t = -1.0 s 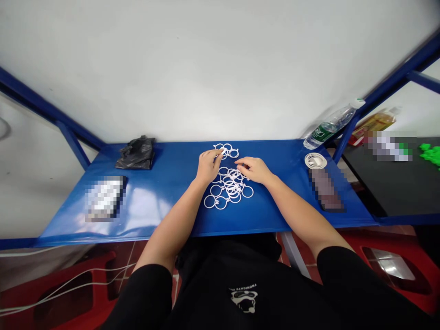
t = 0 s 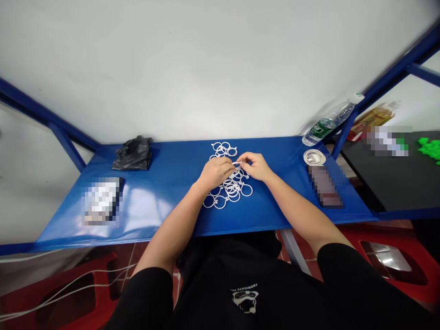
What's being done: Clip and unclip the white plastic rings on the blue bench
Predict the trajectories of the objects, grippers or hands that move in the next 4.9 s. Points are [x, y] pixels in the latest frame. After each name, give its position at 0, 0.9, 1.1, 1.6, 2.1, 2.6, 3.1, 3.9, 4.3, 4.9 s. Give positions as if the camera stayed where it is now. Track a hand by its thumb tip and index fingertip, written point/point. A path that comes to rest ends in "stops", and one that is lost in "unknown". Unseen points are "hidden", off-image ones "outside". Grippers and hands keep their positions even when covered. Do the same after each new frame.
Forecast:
white plastic ring: hidden hidden hidden [220, 154] [225, 160] [234, 167] [238, 167] [235, 171] hidden hidden
white plastic ring: hidden hidden hidden hidden hidden hidden hidden hidden [217, 148] [236, 159]
left hand: [236, 168]/[234, 171] [234, 167]/[238, 164] [221, 157]/[220, 153] [219, 155]/[217, 157] [223, 157]/[222, 158] [234, 164]/[231, 166] [239, 169]/[233, 170] [221, 158]/[220, 157] [225, 158]/[220, 146] [237, 169]/[239, 163]

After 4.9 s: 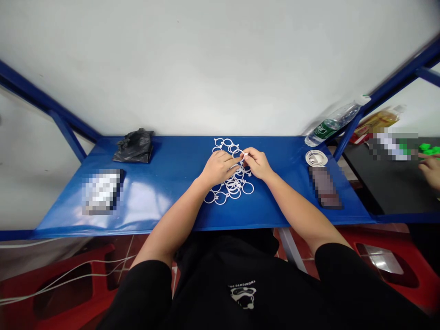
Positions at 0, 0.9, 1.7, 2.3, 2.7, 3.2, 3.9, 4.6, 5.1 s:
white plastic ring: [239, 156] [240, 158] [243, 161] [236, 168] hidden hidden hidden hidden hidden
white plastic ring: [217, 150] [217, 150] [217, 150] [217, 155] [233, 155] [240, 160] [243, 163] [237, 164] hidden
left hand: [239, 166]/[241, 160] [236, 165]/[243, 162] [241, 170]/[245, 169] [219, 158]/[219, 160] [234, 162]/[232, 162] [240, 167]/[241, 163] [243, 170]/[245, 165] [237, 162]/[238, 160] [237, 164]/[234, 159]
right hand: [244, 155]/[241, 157] [245, 158]/[240, 161] [248, 159]/[243, 162] [239, 165]/[235, 165] [241, 157]/[236, 153] [244, 160]/[241, 161] [247, 161]/[244, 163] [242, 161]/[236, 160] [242, 157]/[238, 153]

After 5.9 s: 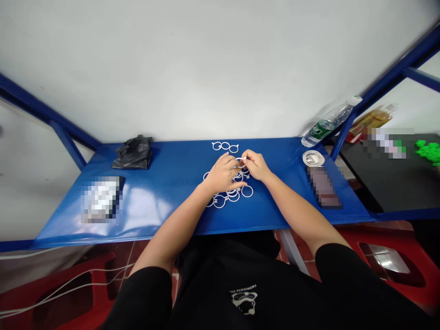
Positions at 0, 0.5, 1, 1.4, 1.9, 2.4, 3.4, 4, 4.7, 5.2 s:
white plastic ring: [217, 146] [217, 146] [216, 146] [218, 157] [218, 163] hidden hidden hidden hidden hidden
white plastic ring: [234, 148] [234, 148] [233, 149] [236, 156] [240, 160] [241, 160] [243, 153] [245, 155] stops
left hand: [248, 185]/[243, 172] [245, 181]/[244, 172] [225, 160]/[223, 151] [222, 160]/[221, 155] [220, 160]/[218, 158] [216, 159]/[216, 155] [215, 156]/[219, 152] [217, 160]/[219, 158] [212, 158]/[218, 157] [220, 150]/[222, 145]
right hand: [242, 160]/[243, 162] [247, 159]/[243, 161] [235, 156]/[232, 149] [235, 158]/[235, 159] [238, 160]/[236, 154] [241, 160]/[240, 159] [248, 152]/[244, 151] [253, 154]/[248, 155] [248, 154]/[243, 152] [248, 155]/[241, 153]

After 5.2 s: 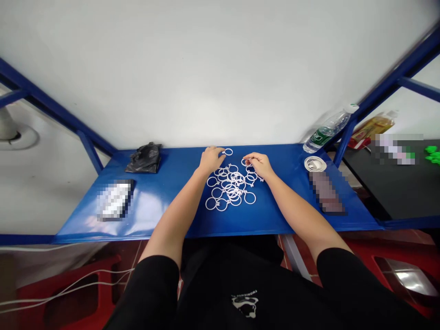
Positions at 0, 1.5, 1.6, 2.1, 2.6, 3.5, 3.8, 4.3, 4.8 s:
white plastic ring: [228, 152] [217, 154] [217, 154] [213, 153] [214, 155] [215, 157] [214, 157] [215, 155] [217, 160]
left hand: [224, 156]/[225, 152] [216, 158]/[217, 156] [216, 159]/[218, 157] [218, 158]/[217, 156] [218, 158]/[218, 156] [220, 162]/[219, 161] [220, 160]/[218, 159] stops

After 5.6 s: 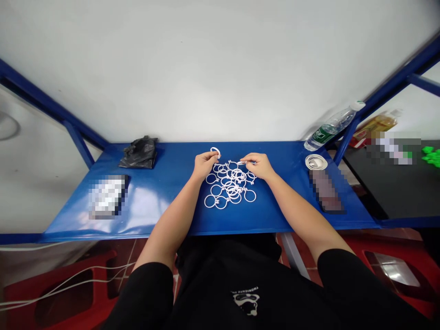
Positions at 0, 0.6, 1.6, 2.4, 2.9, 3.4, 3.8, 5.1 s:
pile of white plastic rings: [230, 184] [230, 184] [230, 184] [230, 184] [230, 184] [230, 178] [238, 175] [236, 165]
white plastic ring: [215, 152] [215, 153] [239, 163] [241, 163] hidden hidden hidden hidden
left hand: [219, 155]/[219, 154] [219, 156]/[220, 155] [235, 167]/[241, 165] [238, 171]/[244, 165] [238, 175]/[236, 159] [239, 201]/[232, 173] [241, 191]/[239, 170] [261, 191]/[260, 177]
right hand: [247, 162]/[239, 162] [248, 162]/[240, 161] [242, 166]/[236, 164] [242, 164]/[237, 165] [248, 165]/[239, 161] [239, 190]/[233, 163] [244, 166]/[239, 155] [256, 150]/[257, 151]

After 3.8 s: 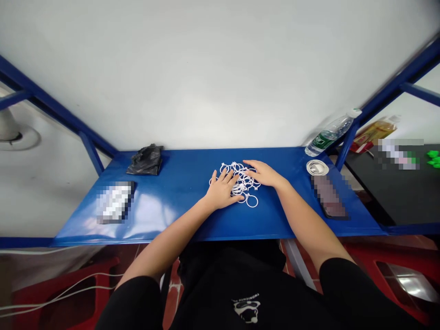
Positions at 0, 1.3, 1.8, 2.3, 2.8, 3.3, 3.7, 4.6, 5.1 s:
pile of white plastic rings: [239, 182] [236, 172] [239, 174] [241, 168] [235, 166] [237, 163] [239, 163] [237, 159] [237, 159]
white plastic ring: hidden [260, 158] [259, 179] [257, 182] [250, 172] [244, 184] [246, 206] [241, 173] [240, 176]
left hand: [243, 197]/[240, 176] [262, 196]/[261, 183] [235, 195]/[229, 163] [237, 173]/[230, 158] [230, 184]/[219, 159] [238, 184]/[226, 161] [238, 177]/[230, 161] [238, 171]/[239, 169] [236, 170]/[239, 169]
right hand: [245, 172]/[240, 161] [256, 156]/[257, 158] [262, 183]/[262, 185] [257, 184]/[257, 185] [245, 172]/[247, 173] [245, 186]/[244, 187] [248, 207]/[246, 209] [240, 169]/[238, 170] [240, 169]/[235, 169]

